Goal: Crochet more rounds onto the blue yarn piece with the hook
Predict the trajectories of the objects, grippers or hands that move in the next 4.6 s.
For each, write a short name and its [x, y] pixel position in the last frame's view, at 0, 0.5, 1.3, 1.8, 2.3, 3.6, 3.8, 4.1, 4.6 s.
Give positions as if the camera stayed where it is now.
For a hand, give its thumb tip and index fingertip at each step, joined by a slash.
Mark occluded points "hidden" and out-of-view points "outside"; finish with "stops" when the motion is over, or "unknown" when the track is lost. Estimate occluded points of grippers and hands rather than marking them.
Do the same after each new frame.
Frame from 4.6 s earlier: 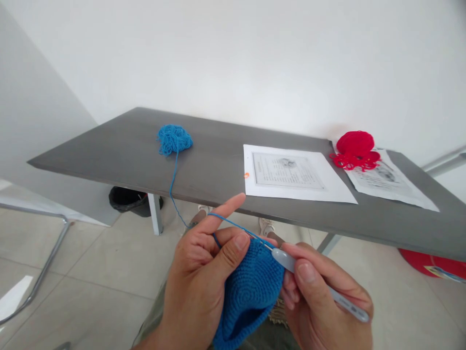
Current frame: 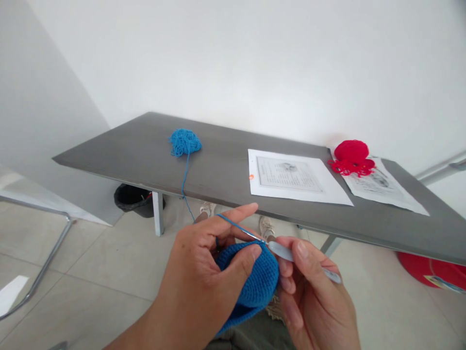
blue crocheted piece: [249, 287] [246, 293] [239, 298] [242, 301] [241, 314] [227, 345] [225, 343] [225, 332] [225, 336]
crochet hook with pale grey handle: [295, 257] [302, 266] [350, 287] [342, 274] [338, 270] [321, 282] [309, 276] [305, 275] [317, 281]
left hand: [252, 243]/[259, 212] [257, 243]/[251, 210] [253, 246]/[255, 242] [254, 251]/[244, 194] [254, 261]/[256, 212] [256, 306]/[281, 258] [255, 304]/[276, 250] [262, 284]/[254, 211] [266, 291]/[241, 196]
right hand: [295, 242]/[274, 243] [297, 253]/[280, 249] [317, 269]/[313, 256] [346, 246]/[305, 256] [340, 232]/[313, 273] [335, 234]/[301, 276] [324, 233]/[297, 270] [328, 244]/[296, 269] [346, 256]/[302, 272]

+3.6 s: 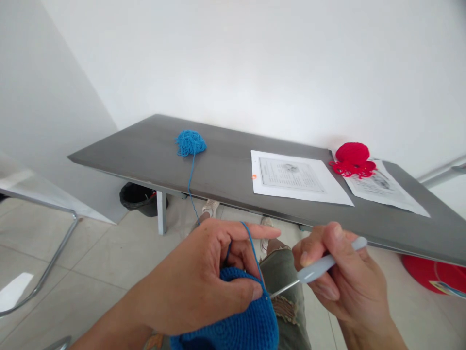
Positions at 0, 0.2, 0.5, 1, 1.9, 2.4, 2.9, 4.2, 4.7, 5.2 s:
blue crocheted piece: [234, 321] [233, 319] [232, 310] [233, 312] [235, 313] [238, 323] [240, 326] [236, 327] [235, 334] [234, 332]
crochet hook with pale grey handle: [319, 267] [309, 263] [305, 263] [315, 267] [331, 277] [316, 268] [324, 274] [347, 288] [339, 281] [329, 269]
left hand: [261, 288]/[282, 249] [259, 286]/[279, 241] [265, 268]/[258, 206] [270, 273]/[245, 193] [268, 275]/[267, 229] [273, 302]/[259, 269] [271, 299]/[251, 274] [276, 284]/[252, 272] [278, 288]/[255, 274] [279, 287]/[252, 274]
right hand: [332, 225]/[301, 264] [323, 224]/[298, 258] [326, 235]/[297, 257] [342, 244]/[302, 260] [329, 250]/[311, 266] [318, 243]/[305, 262] [324, 247]/[309, 262] [386, 257]/[318, 267] [379, 246]/[317, 264] [339, 248]/[314, 258]

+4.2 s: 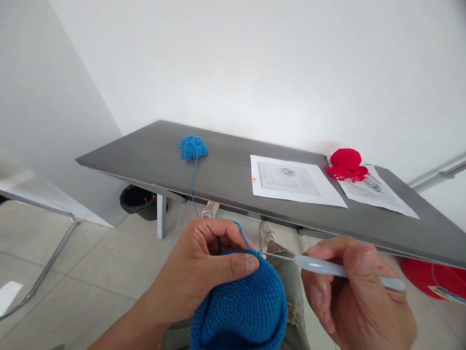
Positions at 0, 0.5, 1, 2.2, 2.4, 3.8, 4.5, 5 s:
blue crocheted piece: [239, 302] [239, 306] [237, 304] [239, 306] [239, 306] [244, 296] [255, 272] [255, 260]
crochet hook with pale grey handle: [331, 268] [326, 264] [318, 256] [345, 289] [350, 295] [313, 287] [307, 264] [295, 246]
left hand: [272, 266]/[252, 259] [274, 268]/[254, 259] [275, 267]/[252, 260] [272, 266]/[248, 256] [272, 269]/[249, 254] [268, 260]/[239, 197] [272, 234]/[252, 196] [268, 235]/[240, 190]
right hand: [360, 239]/[309, 254] [355, 231]/[309, 252] [326, 237]/[306, 248] unknown

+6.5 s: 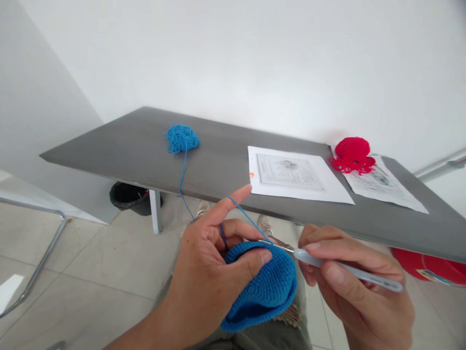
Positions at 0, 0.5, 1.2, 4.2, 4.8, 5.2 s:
blue crocheted piece: [261, 285] [260, 286] [256, 278] [239, 320] [247, 297] [246, 298]
crochet hook with pale grey handle: [329, 264] [351, 282] [364, 307] outside [329, 313] [329, 333]
left hand: [274, 247]/[247, 188] [275, 245]/[247, 191] [260, 241]/[244, 192] [269, 280]/[254, 203] [266, 262]/[250, 202] [262, 253]/[248, 202]
right hand: [326, 267]/[310, 251] [329, 276]/[323, 266] [323, 287]/[324, 283] [339, 309]/[335, 294] [310, 291]/[300, 271] [301, 306]/[291, 281]

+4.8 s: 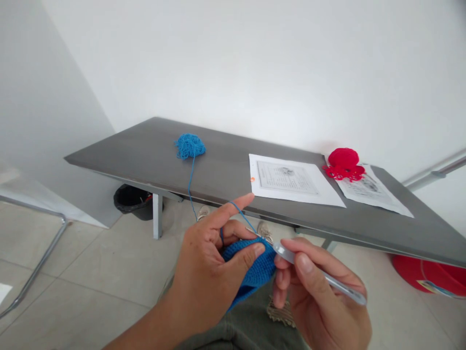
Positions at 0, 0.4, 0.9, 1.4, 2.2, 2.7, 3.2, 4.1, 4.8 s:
blue crocheted piece: [251, 269] [250, 268] [244, 273] [240, 281] [234, 295] [229, 299] [240, 297] [252, 301] [253, 312]
crochet hook with pale grey handle: [312, 270] [311, 285] [280, 288] [312, 287] [346, 301] [353, 312] [314, 267] [317, 272] [323, 278]
left hand: [266, 242]/[252, 197] [262, 234]/[251, 197] [270, 240]/[251, 193] [268, 247]/[259, 198] [278, 261]/[270, 212] [273, 263]/[273, 225] [277, 257]/[271, 218] [283, 260]/[266, 215] [283, 273]/[262, 210]
right hand: [299, 258]/[291, 243] [293, 273]/[284, 250] [268, 279]/[269, 266] [291, 285]/[290, 264] [329, 306]/[320, 283] [329, 324]/[312, 298] [324, 270]/[308, 257] [315, 275]/[303, 253] [316, 283]/[305, 264]

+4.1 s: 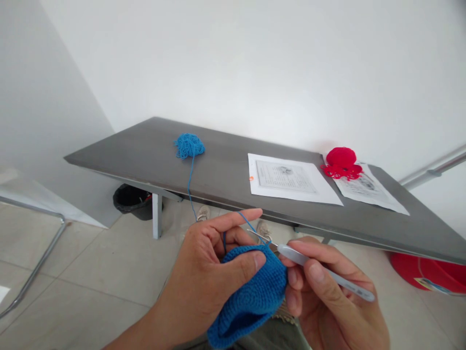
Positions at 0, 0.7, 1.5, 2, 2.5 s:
blue crocheted piece: [250, 294] [251, 304] [254, 297] [257, 284] [252, 275]
crochet hook with pale grey handle: [312, 264] [318, 271] [351, 289] [363, 302] hidden
left hand: [279, 254]/[264, 212] [279, 266]/[260, 208] [269, 256]/[261, 208] [261, 254]/[258, 209] [256, 244]/[254, 208]
right hand: [310, 267]/[299, 247] [311, 275]/[300, 258] [328, 285]/[317, 272] [332, 292]/[323, 276] unknown

